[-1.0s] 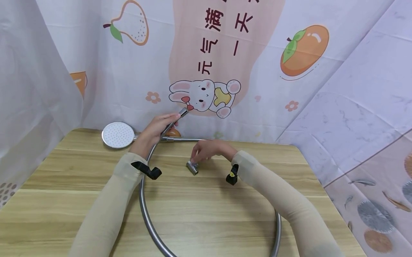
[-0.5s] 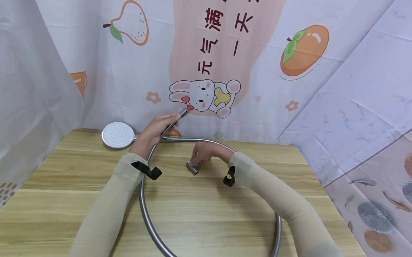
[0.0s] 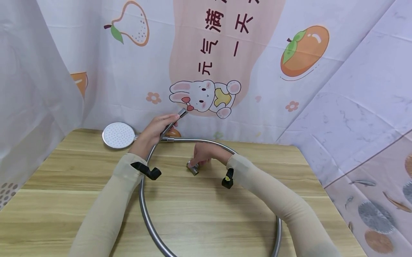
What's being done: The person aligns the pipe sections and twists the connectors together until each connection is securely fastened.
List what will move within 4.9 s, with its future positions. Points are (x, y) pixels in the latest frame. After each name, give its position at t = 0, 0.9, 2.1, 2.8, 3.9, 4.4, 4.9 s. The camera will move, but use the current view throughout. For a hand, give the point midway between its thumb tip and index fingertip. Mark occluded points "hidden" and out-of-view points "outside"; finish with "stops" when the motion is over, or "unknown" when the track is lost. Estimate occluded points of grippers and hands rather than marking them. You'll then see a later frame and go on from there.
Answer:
silver flexible shower hose: (180, 115) (180, 116) (181, 117) (183, 118) (190, 120) (191, 110) (194, 114)
small metal angle valve: (193, 168) (194, 169) (199, 163) (201, 143) (210, 118) (211, 110) (212, 110)
left hand: (177, 116) (176, 118) (177, 119) (178, 120) (185, 123) (186, 111) (189, 115)
right hand: (192, 167) (189, 169) (197, 164) (197, 143) (210, 117) (211, 109) (211, 108)

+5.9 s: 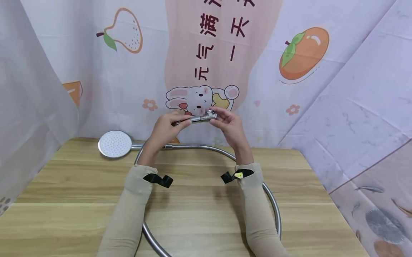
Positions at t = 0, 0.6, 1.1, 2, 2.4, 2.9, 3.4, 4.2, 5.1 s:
silver flexible shower hose: (194, 120) (194, 120) (193, 120) (192, 121) (189, 125) stops
small metal angle valve: (209, 116) (208, 117) (208, 117) (207, 118) (204, 120) stops
left hand: (189, 120) (189, 121) (189, 122) (188, 123) (186, 127) (184, 132) stops
right hand: (208, 115) (207, 116) (205, 116) (205, 118) (201, 120) stops

